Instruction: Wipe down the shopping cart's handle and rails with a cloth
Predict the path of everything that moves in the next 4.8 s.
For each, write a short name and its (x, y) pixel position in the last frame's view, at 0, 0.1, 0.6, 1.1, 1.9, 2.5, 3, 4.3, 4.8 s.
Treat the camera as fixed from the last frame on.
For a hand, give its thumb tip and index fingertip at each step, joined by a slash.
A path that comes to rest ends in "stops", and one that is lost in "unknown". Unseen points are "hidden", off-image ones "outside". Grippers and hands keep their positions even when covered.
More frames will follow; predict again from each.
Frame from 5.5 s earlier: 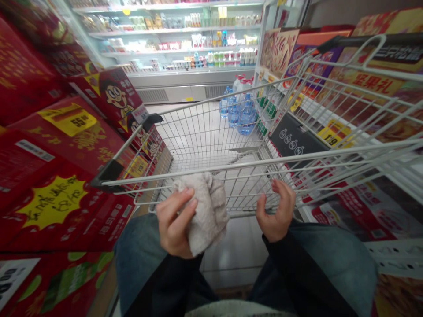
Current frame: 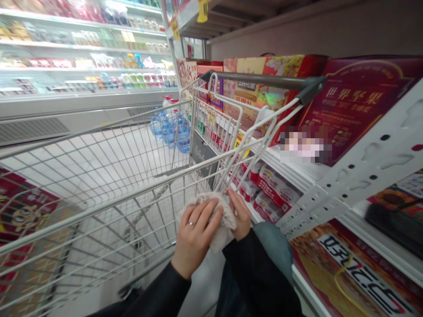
off-white cleaning cloth: (218, 217) (210, 227) (204, 232) (198, 237) (197, 243) (193, 250) (190, 250) (178, 250) (179, 247)
left hand: (213, 221)/(222, 210) (207, 230)/(216, 220) (196, 236)/(205, 224) (189, 238)/(198, 228) (190, 242)/(198, 231) (184, 248)/(194, 237) (180, 250)/(190, 238) (167, 254)/(176, 238) (168, 252)/(175, 237)
right hand: (233, 203)/(228, 189) (234, 203)/(228, 189) (230, 203)/(228, 189) (230, 203)/(228, 188) (214, 206)/(229, 188) stops

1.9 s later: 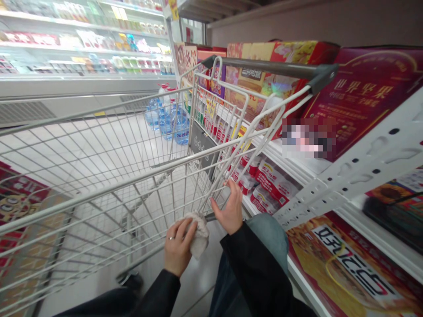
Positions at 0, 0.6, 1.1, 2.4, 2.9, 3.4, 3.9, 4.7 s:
off-white cleaning cloth: (196, 233) (192, 239) (188, 240) (177, 240) (179, 237) (173, 241) (172, 243) (163, 249)
left hand: (189, 232)/(198, 222) (183, 238)/(193, 228) (179, 240)/(189, 228) (166, 243)/(175, 228) (167, 242)/(174, 227) (159, 247)/(168, 230) (157, 248)/(169, 231) (148, 253)/(158, 236)

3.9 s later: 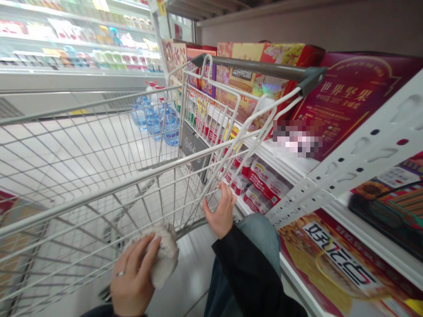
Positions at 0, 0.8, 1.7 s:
off-white cleaning cloth: (161, 253) (152, 260) (158, 268)
left hand: (145, 260)/(158, 240) (135, 266)/(145, 247) (138, 278)/(152, 256)

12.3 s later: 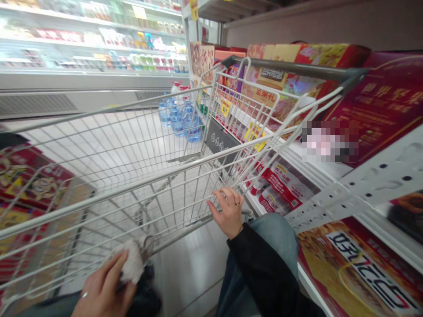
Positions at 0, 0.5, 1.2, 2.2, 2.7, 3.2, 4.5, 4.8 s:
off-white cleaning cloth: hidden (125, 265) (104, 276) (101, 282) (83, 289) (45, 307) outside outside

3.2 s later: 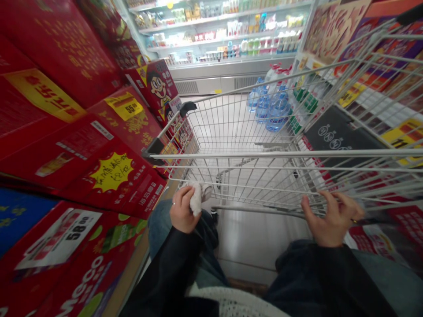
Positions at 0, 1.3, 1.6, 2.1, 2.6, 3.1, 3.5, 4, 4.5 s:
off-white cleaning cloth: (196, 197) (177, 192) (179, 193) (169, 191) (168, 190) (170, 189) (182, 191) (175, 184) (183, 182)
left hand: (196, 205)/(196, 189) (180, 200)/(178, 186) (177, 202)/(179, 188) (170, 201)/(172, 187) (168, 197)/(169, 186) (173, 196)/(170, 183) (186, 196)/(179, 184) (182, 189)/(172, 177) (187, 190)/(180, 177)

